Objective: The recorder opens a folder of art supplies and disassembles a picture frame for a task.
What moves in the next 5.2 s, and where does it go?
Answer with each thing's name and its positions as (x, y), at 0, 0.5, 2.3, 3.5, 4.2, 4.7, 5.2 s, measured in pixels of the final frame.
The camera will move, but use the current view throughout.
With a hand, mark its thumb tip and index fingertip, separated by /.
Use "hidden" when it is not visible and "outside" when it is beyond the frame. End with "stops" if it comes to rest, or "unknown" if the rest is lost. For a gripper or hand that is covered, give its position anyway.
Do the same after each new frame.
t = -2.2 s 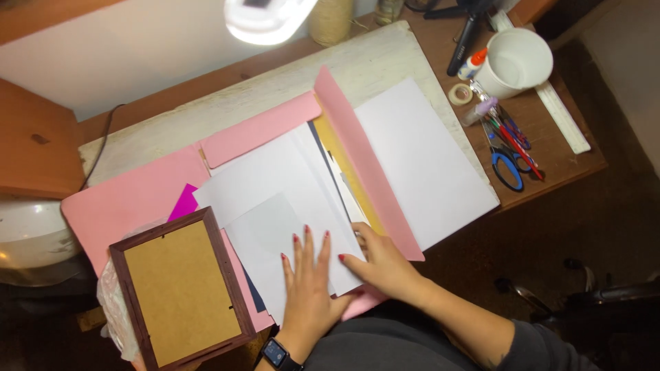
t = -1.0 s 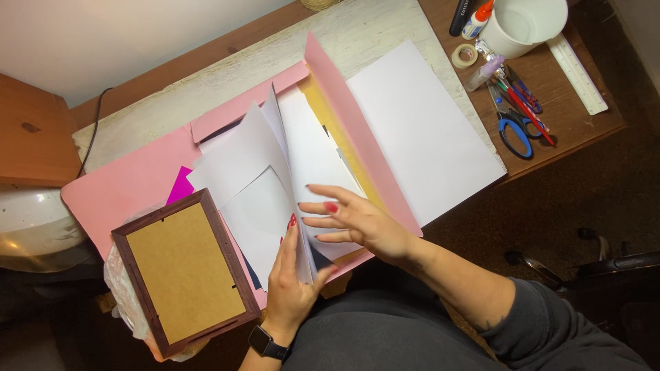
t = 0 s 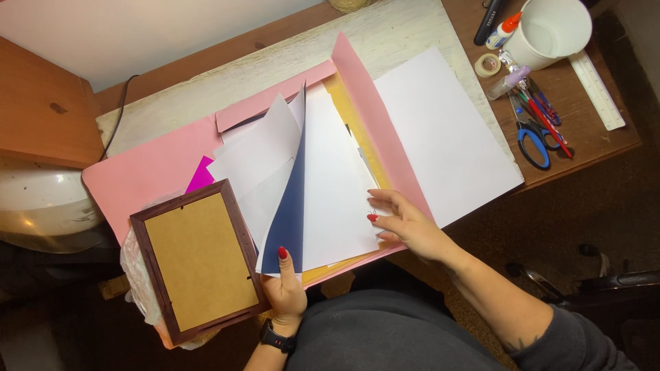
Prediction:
stack of white and navy papers: (268, 185) (293, 172) (321, 218) (300, 207) stops
printed 15x21 frame insert with cream sheets: hidden (369, 185) hidden (317, 253) (305, 238) (292, 223) (309, 217)
small white sheet of paper: hidden hidden hidden hidden (263, 317) (297, 294) (312, 293)
left hand: (282, 253)/(289, 241) (340, 257)/(317, 216) (400, 312)/(387, 284) (268, 337)/(276, 330) (239, 314)/(259, 289) (279, 304)/(291, 285) (289, 299)/(302, 288)
right hand: (378, 215)/(373, 192) (330, 270)/(331, 200) unknown

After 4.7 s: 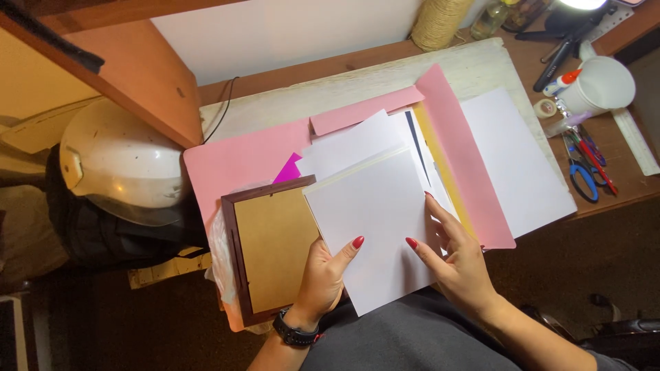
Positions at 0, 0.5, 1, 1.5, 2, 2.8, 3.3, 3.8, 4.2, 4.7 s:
printed 15x21 frame insert with cream sheets: (356, 168) (371, 160) (369, 175) (372, 184) (364, 184) (312, 231) (308, 235) (299, 231) (312, 213) (471, 173)
small white sheet of paper: (371, 232) (376, 239) (377, 241) (403, 230) (406, 230) (491, 187) (639, 69) (510, 81) (522, 36) (522, 36)
left hand: (358, 241)/(362, 226) (367, 236)/(375, 227) (365, 247)/(370, 234) (361, 249)/(367, 235) (359, 251)/(366, 241) (318, 239)/(322, 222) (282, 238)/(281, 220) (281, 240)/(278, 222) (287, 221)/(288, 200) (379, 199)/(383, 178)
right hand: (411, 245)/(425, 196) (419, 248)/(440, 196) (418, 216)/(426, 159) (428, 209)/(434, 174) (429, 199)/(424, 166) (455, 168)/(449, 163) (550, 154)/(552, 144) (503, 127)/(506, 118) (510, 135)/(523, 117) (504, 214)/(496, 208)

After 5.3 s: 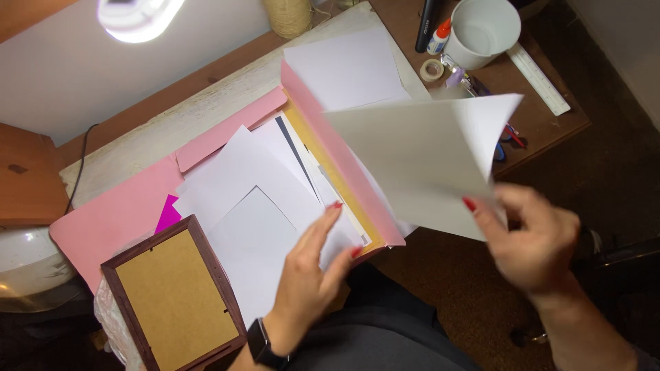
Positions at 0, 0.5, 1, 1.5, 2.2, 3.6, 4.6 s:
stack of white and navy papers: (266, 216) (266, 216) (266, 216) (266, 216) (266, 216) (282, 180) (319, 156)
printed 15x21 frame insert with cream sheets: (428, 165) (320, 208) (386, 172) (322, 307) (199, 294) (382, 276) (375, 258)
left hand: (356, 253)/(338, 204) (297, 240)/(306, 219) (290, 284)/(272, 276) outside (146, 341)/(145, 318) (301, 221)/(259, 198) (257, 191)/(235, 185)
right hand: (471, 201)/(483, 184) (370, 255)/(386, 192) (410, 179)/(395, 169) (329, 280)/(317, 271) (228, 296)/(226, 280) (401, 256)/(382, 249) (382, 228)/(372, 232)

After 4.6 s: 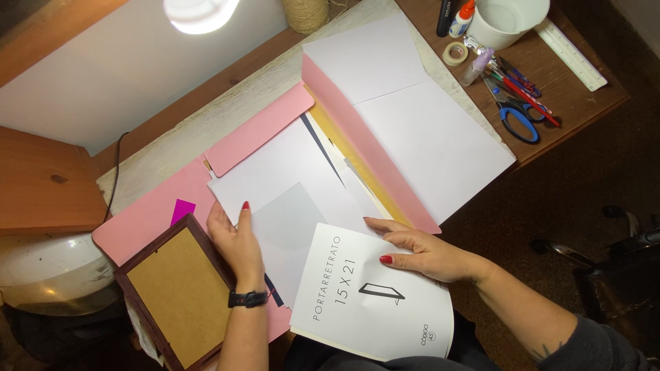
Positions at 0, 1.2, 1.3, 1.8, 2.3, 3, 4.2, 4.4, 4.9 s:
stack of white and navy papers: (294, 206) (253, 147) (258, 142) (243, 196) (246, 217) (243, 206) (300, 208) stops
printed 15x21 frame insert with cream sheets: (373, 294) (225, 263) (224, 263) (445, 163) (390, 209) (334, 205) hidden hidden hidden
left hand: (246, 207)/(223, 199) (276, 303)/(264, 285) (275, 308)/(267, 289) (262, 285)/(267, 274) (260, 297)/(222, 290) (236, 292)/(236, 288) (300, 283)/(308, 262) (309, 287)/(311, 259) (340, 295)/(305, 247)
right hand: (383, 260)/(373, 260) (287, 245)/(264, 225) (289, 246)/(266, 214) (503, 149)/(478, 139) (413, 190)/(408, 173) (352, 195)/(356, 155) (373, 215)/(374, 194) (373, 223)/(380, 195) (363, 231)/(366, 196)

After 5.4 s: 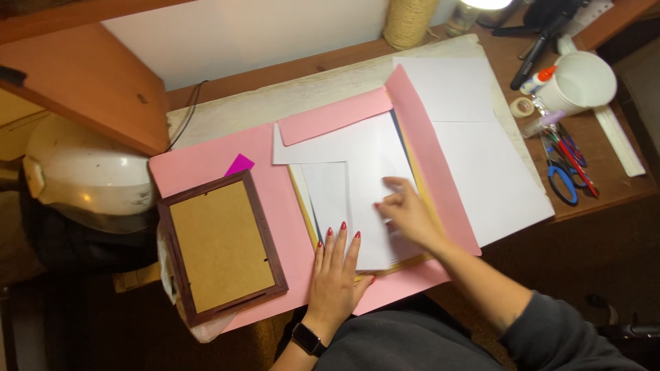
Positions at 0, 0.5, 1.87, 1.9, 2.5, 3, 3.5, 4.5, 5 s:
stack of white and navy papers: (351, 194) (341, 197) (354, 217) (356, 217) (363, 214) (359, 214) (444, 304) stops
large white sheet of paper: (493, 177) (493, 177) (493, 177) (493, 177) (493, 177) (493, 177) (493, 177) (641, 233) (539, 262)
left hand: (373, 279)/(355, 234) (361, 280)/(321, 232) (302, 182)/(284, 180) (304, 183)/(283, 181) (307, 206)/(285, 198) (324, 273)/(314, 254) (351, 270)/(334, 248) (481, 266)/(473, 273) (447, 230)/(455, 211)
right hand: (379, 207)/(386, 182) (385, 194)/(403, 168) (394, 149)/(391, 134) (393, 149)/(389, 134) (404, 168)/(410, 151) (424, 244)/(427, 216) (543, 250)/(548, 237) (609, 265)/(596, 260) unknown

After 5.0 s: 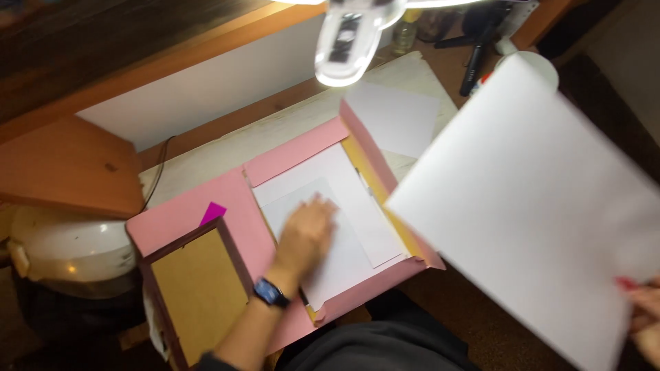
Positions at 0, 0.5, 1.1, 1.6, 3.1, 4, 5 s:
dark wooden picture frame: (201, 295) (201, 295) (201, 295) (201, 295) (211, 323) (427, 228) (462, 182)
pink folder with flaps: (280, 249) (280, 249) (269, 262) (251, 257) (259, 289) stops
large white sheet of paper: (403, 238) (366, 269) (326, 226) (308, 232) stops
left hand: (333, 224)/(335, 204) (278, 192)/(267, 171) (258, 177)/(262, 173) (261, 199)/(249, 171) (214, 342)/(201, 344) (419, 271)/(409, 259) (390, 239)/(382, 218)

